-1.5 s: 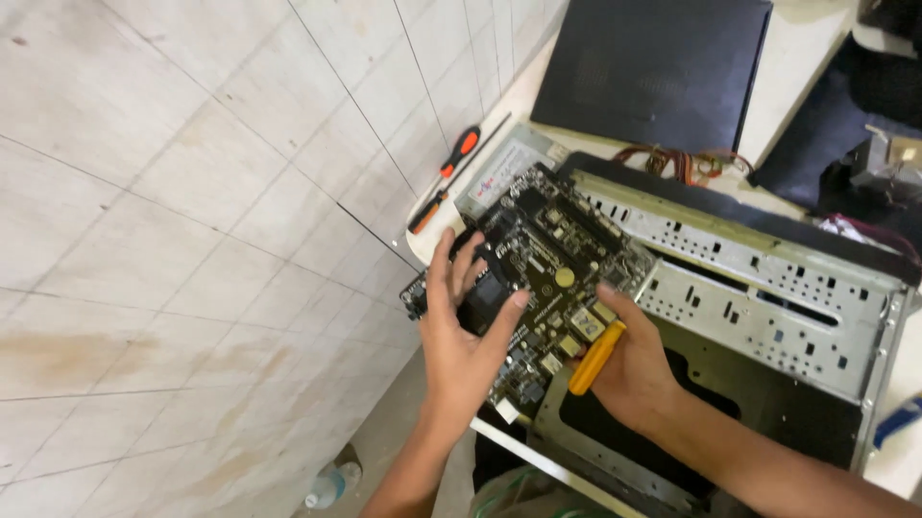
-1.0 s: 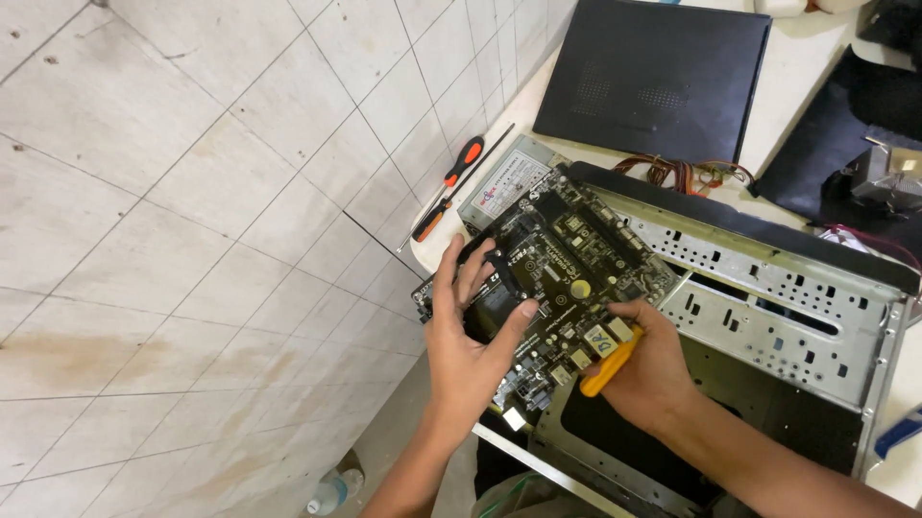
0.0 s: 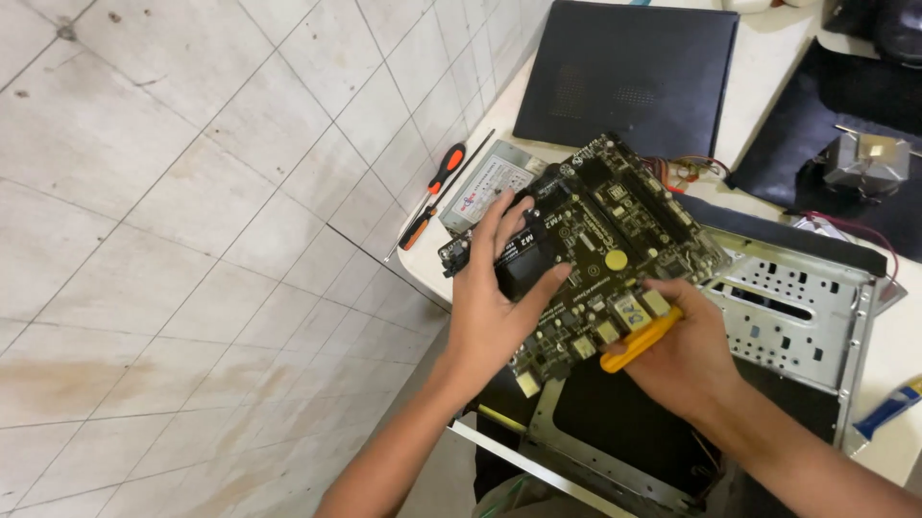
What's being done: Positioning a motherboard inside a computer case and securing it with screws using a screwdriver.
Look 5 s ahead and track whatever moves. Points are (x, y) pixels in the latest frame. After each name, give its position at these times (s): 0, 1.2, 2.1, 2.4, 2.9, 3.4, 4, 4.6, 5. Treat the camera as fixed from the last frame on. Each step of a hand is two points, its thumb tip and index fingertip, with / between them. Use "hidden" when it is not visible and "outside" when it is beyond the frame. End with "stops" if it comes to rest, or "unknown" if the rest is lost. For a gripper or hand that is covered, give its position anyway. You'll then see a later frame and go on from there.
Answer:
black motherboard: (579, 259) (542, 256) (547, 258) (549, 259) (546, 260) (537, 264) (552, 262) stops
yellow-handled screwdriver: (671, 317) (668, 283) (752, 319) (747, 321) (680, 268) (577, 238) (588, 230) (586, 234) (582, 235)
left hand: (568, 271)/(502, 187) (535, 275)/(482, 203) (547, 266)/(493, 194) (565, 266)/(526, 206) (568, 270)/(542, 237) (569, 278)/(536, 246) (563, 272)/(539, 242) stops
right hand: (637, 282)/(627, 288) (631, 236)/(651, 272) (712, 280)/(701, 325) (698, 297)/(689, 328) (631, 274)/(623, 284) (570, 246)/(578, 257) (578, 237)/(585, 253) (580, 241)/(593, 253) (578, 243)/(586, 250)

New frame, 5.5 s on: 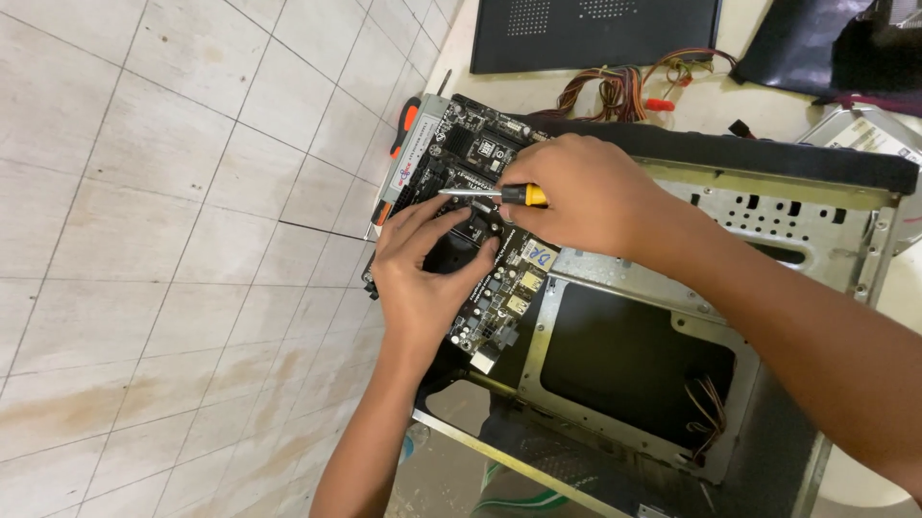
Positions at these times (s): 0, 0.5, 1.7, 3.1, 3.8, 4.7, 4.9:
yellow-handled screwdriver: (516, 194) (515, 193) (515, 198) (510, 197) (510, 161) (513, 129) (535, 169)
left hand: (493, 238)/(469, 209) (493, 240)/(451, 198) (490, 243)/(451, 210) (497, 237)/(456, 199) (495, 241)/(451, 204) (490, 248)/(460, 204) (495, 248)/(461, 207)
right hand: (510, 204)/(514, 205) (498, 216)/(505, 197) (500, 216)/(503, 195) (504, 223)/(506, 195) (513, 202)/(495, 136) (538, 102)/(545, 96) (541, 118)/(551, 123)

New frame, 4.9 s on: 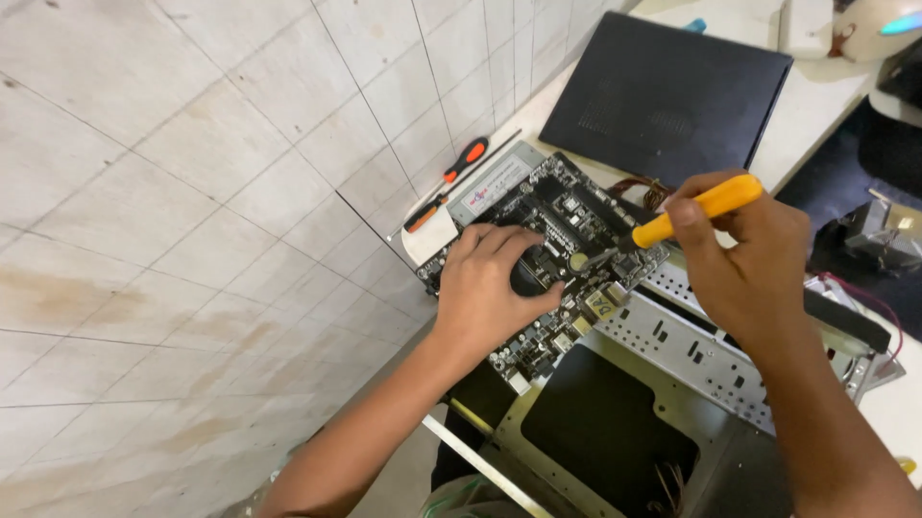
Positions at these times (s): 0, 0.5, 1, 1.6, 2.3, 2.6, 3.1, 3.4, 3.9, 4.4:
yellow-handled screwdriver: (648, 233) (615, 250) (615, 250) (616, 249) (628, 230) (607, 255) (585, 249) (581, 233) (609, 231) (618, 239)
right hand: (680, 196)/(671, 203) (624, 240)/(628, 232) (625, 239)/(628, 231) (626, 238)/(628, 229) (643, 197)/(643, 201) (600, 251)/(596, 233) (531, 240)/(532, 246) (581, 236)/(544, 242) (594, 224)/(567, 224) (573, 239)/(591, 213)

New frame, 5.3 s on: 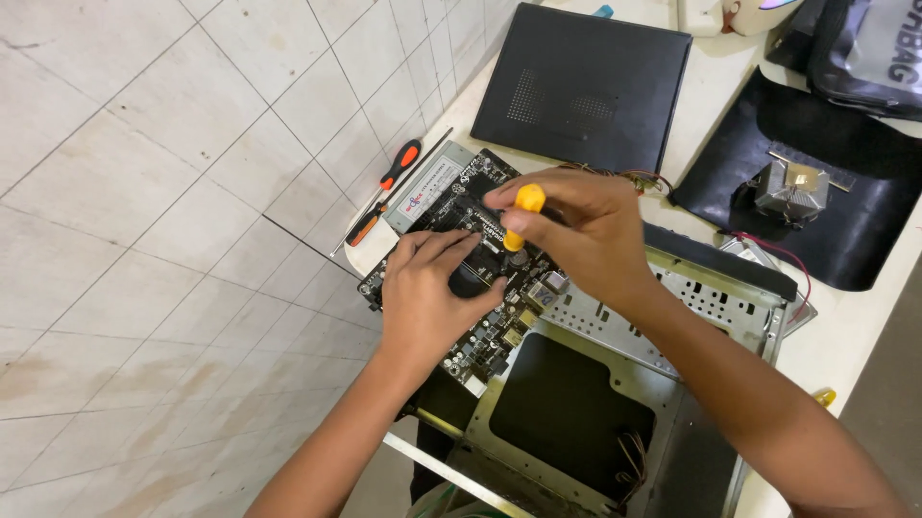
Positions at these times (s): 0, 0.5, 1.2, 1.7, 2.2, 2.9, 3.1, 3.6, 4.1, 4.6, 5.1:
yellow-handled screwdriver: (516, 235) (513, 244) (510, 254) (517, 244) (514, 253) hidden hidden hidden hidden hidden hidden
right hand: (502, 218)/(497, 201) (525, 281)/(525, 239) (521, 241)/(525, 220) (530, 249)/(541, 228) (514, 245)/(549, 244) (525, 247)/(543, 248) (515, 237)/(542, 248) (513, 240)/(542, 251) (507, 236)/(535, 251) stops

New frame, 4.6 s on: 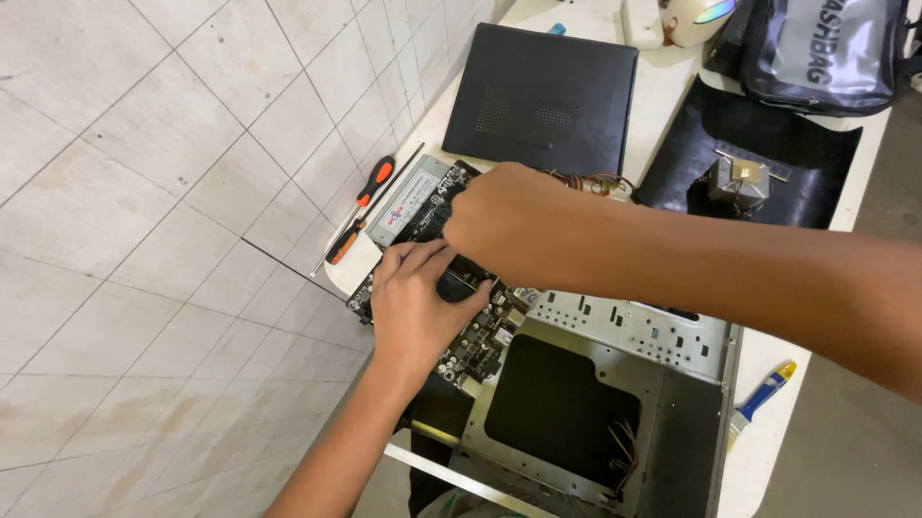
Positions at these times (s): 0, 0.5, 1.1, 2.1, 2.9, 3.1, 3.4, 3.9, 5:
yellow-handled screwdriver: hidden hidden hidden (513, 232) (480, 225) (481, 226) (484, 226) hidden (465, 234)
left hand: (490, 284)/(455, 247) (490, 283)/(453, 249) (490, 282)/(454, 249) (483, 283)/(463, 256) (505, 315)/(477, 272) stops
right hand: (490, 240)/(518, 249) (490, 243)/(520, 252) (501, 250)/(522, 257) (510, 223)/(532, 226) (526, 205)/(531, 219) (498, 222)/(518, 219) (495, 229)/(511, 216) (499, 239)/(502, 233) (486, 238)/(484, 219)

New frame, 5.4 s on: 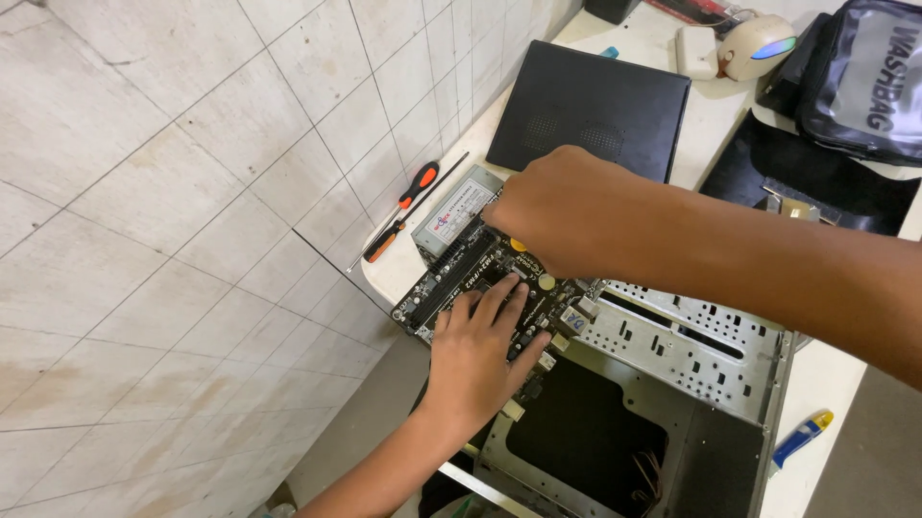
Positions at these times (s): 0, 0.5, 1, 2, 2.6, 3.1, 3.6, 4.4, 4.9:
black motherboard: (509, 292) (508, 294) (507, 295) (511, 293) (510, 290) (516, 272) (517, 278) (519, 276) (518, 271)
left hand: (547, 333)/(522, 292) (546, 334)/(521, 293) (546, 332)/(520, 292) (550, 334)/(524, 292) (538, 324)/(500, 280) (533, 304)/(488, 246) (512, 284)/(485, 273) (507, 295)/(500, 260) (516, 293)/(500, 250)
right hand: (539, 247)/(533, 231) (522, 227)/(530, 248) (538, 227)/(540, 248) (529, 247)/(562, 248) (593, 235)/(581, 253) (531, 321)/(492, 270) (556, 271)/(527, 262) (562, 257)/(560, 283) (551, 218)/(551, 235)

